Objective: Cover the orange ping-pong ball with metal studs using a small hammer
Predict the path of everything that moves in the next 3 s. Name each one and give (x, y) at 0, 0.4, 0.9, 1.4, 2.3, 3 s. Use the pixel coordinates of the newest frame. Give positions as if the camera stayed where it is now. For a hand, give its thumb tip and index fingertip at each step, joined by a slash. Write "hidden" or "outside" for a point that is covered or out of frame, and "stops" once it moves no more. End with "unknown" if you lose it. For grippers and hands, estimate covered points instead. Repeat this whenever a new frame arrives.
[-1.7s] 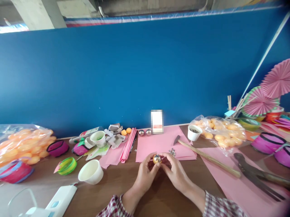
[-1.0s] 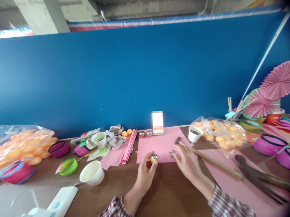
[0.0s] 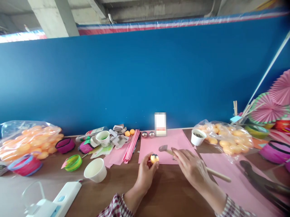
orange ping-pong ball with metal studs: (155, 159) (155, 158) (155, 159) (156, 160) (160, 163) (160, 164)
small hammer with wooden handle: (193, 162) (191, 165) (193, 163) (213, 165) stops
left hand: (159, 161)/(155, 153) (160, 161)/(157, 154) (159, 162)/(156, 153) (160, 164)/(156, 157) (162, 168)/(161, 157) (163, 170)/(162, 160)
right hand: (178, 156)/(173, 149) (174, 159)/(169, 151) (177, 156)/(172, 148) (191, 151)/(189, 146) stops

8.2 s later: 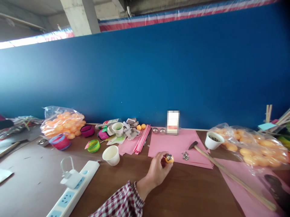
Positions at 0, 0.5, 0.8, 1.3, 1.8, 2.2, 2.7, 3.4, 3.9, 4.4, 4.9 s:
orange ping-pong ball with metal studs: (169, 159) (169, 158) (169, 158) (166, 156) (171, 158) (172, 159) (168, 156) (165, 156) (165, 155) (163, 155) (162, 153)
small hammer with wooden handle: (224, 169) (224, 169) (224, 169) (224, 169) (224, 169) (224, 169) (224, 169) (227, 172) (225, 169) (209, 168) (202, 166)
left hand: (171, 164)/(170, 155) (171, 164)/(170, 155) (171, 164)/(170, 154) (168, 159)/(164, 148) (172, 160)/(171, 154) (173, 163)/(172, 156) (170, 159)/(169, 152) (169, 160)/(165, 151) (168, 159)/(165, 151) (168, 159)/(164, 149) (166, 155)/(162, 148)

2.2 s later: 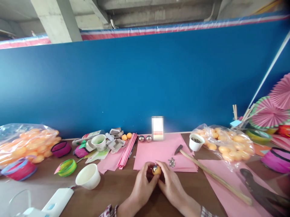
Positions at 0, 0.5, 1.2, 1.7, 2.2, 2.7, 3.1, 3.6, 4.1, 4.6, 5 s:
orange ping-pong ball with metal studs: (157, 170) (153, 167) (150, 168) (150, 166) (149, 167) (147, 164) (146, 162) (146, 163) stops
small hammer with wooden handle: (209, 172) (209, 172) (210, 173) (207, 171) (191, 175) (184, 173) (182, 171) stops
left hand: (158, 174)/(157, 166) (155, 170)/(154, 162) (154, 172)/(151, 162) (153, 170)/(150, 161) (153, 170)/(150, 159) (151, 167)/(147, 159) (150, 166)/(146, 156) (149, 166)/(146, 157) (150, 168)/(147, 159) stops
right hand: (162, 179)/(155, 163) (163, 173)/(158, 160) (193, 159)/(193, 156) (191, 158)/(191, 159) (174, 163)/(177, 166) (173, 166)/(170, 164) (173, 165)/(170, 157) (171, 167)/(167, 160) stops

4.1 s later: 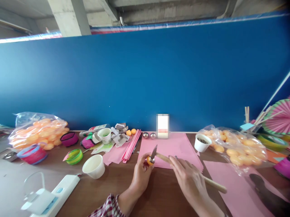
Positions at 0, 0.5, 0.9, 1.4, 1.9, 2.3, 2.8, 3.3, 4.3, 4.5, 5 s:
small hammer with wooden handle: (188, 170) (187, 168) (187, 170) (188, 169) (186, 170) (187, 169) (189, 169) (187, 168) (205, 160) (209, 164) (213, 170)
left hand: (154, 163)/(151, 155) (154, 163)/(151, 154) (154, 163)/(151, 155) (153, 161)/(151, 154) (151, 158)/(152, 159) (151, 158)/(152, 156) (153, 161)/(150, 153) (155, 164)/(152, 154) (156, 167)/(153, 156) stops
right hand: (175, 164)/(171, 156) (176, 164)/(172, 155) (175, 164)/(171, 156) (176, 164)/(173, 154) (174, 165)/(171, 156) (176, 164)/(172, 155) (177, 164)/(173, 154) (176, 164)/(172, 155) (194, 159)/(190, 147) (196, 159)/(192, 150) (198, 160)/(195, 153)

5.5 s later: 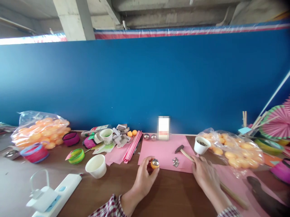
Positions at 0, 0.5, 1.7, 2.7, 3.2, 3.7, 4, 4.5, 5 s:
right hand: (196, 163)/(193, 157) (195, 163)/(192, 158) (194, 162)/(192, 158) (195, 160)/(190, 152) (187, 160)/(180, 154) (185, 161)/(178, 156) (185, 162)/(176, 157) (183, 161)/(179, 161) (168, 167)/(167, 170)

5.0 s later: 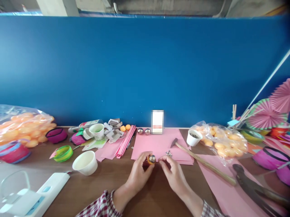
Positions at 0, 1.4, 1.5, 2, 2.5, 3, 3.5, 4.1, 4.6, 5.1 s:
left hand: (152, 164)/(153, 154) (153, 164)/(153, 153) (152, 163)/(151, 151) (154, 164)/(152, 154) (154, 164)/(154, 154) (155, 166)/(157, 155) (155, 166)/(157, 155) (155, 166)/(157, 156) stops

